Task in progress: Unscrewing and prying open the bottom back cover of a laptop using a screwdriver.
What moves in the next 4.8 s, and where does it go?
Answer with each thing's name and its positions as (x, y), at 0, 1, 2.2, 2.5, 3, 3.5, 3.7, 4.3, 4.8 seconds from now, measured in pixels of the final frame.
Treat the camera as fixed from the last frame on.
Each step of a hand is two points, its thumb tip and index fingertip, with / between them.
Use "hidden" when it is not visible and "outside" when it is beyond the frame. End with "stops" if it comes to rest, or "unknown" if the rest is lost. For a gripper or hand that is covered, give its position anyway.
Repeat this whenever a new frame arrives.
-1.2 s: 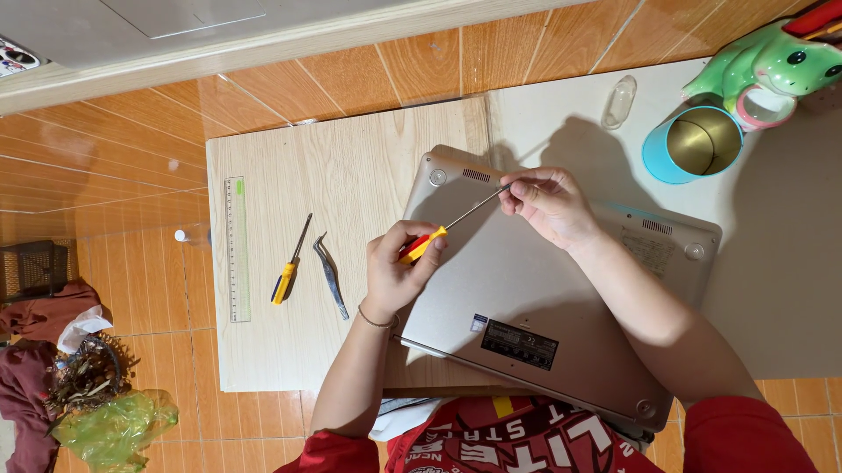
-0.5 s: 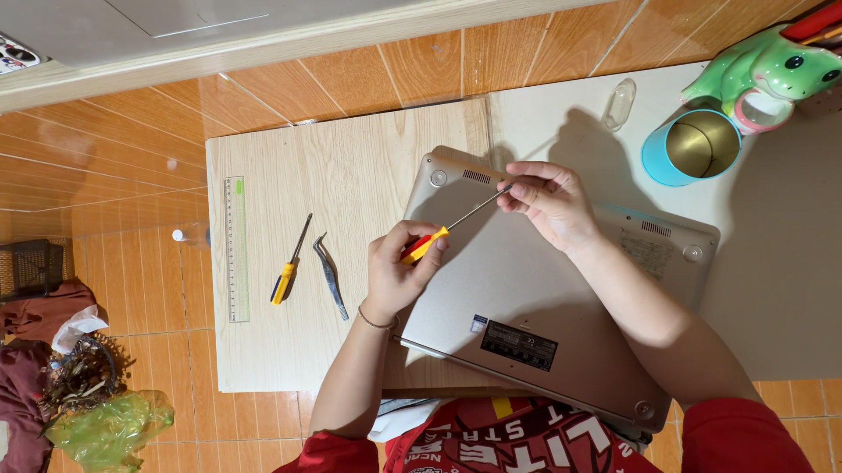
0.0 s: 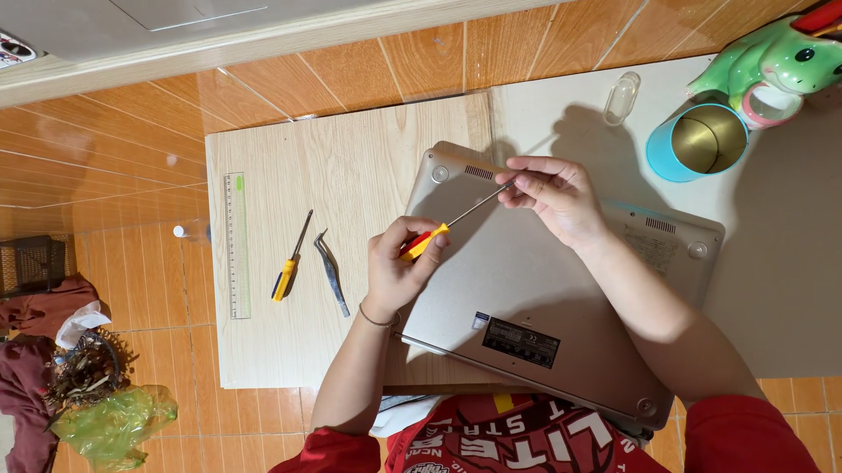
red and yellow screwdriver: (442, 229) (444, 175) (496, 103) (484, 106) (436, 179) stops
tiny dark screw: hidden (540, 103) (541, 94) (535, 98) (496, 166) stops
left hand: (443, 239)/(436, 230) (439, 180)/(433, 179) (493, 104)/(488, 95) (477, 108)/(474, 102) (426, 178)/(428, 176) stops
right hand: (525, 179)/(512, 164) (537, 161)/(538, 151) (534, 153)/(535, 149) (534, 154)/(533, 149) (533, 153)/(532, 150) (533, 154)/(532, 151) (532, 155)/(531, 151) (508, 174)/(498, 165) (509, 181)/(500, 169)

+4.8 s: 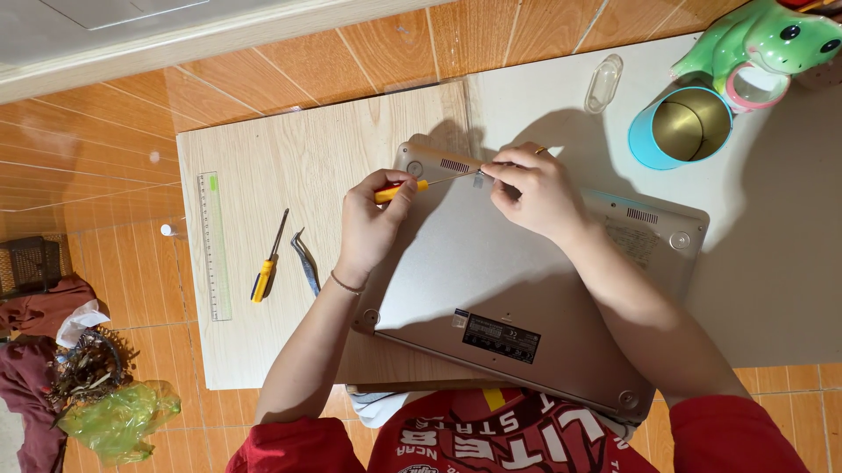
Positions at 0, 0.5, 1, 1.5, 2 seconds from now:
red and yellow screwdriver: (421, 185) (410, 184) (383, 211) (378, 210) (436, 171)
left hand: (412, 185)/(413, 182) (400, 184)/(404, 182) (369, 211)/(377, 210) (365, 212)/(372, 209) (431, 159)/(421, 159)

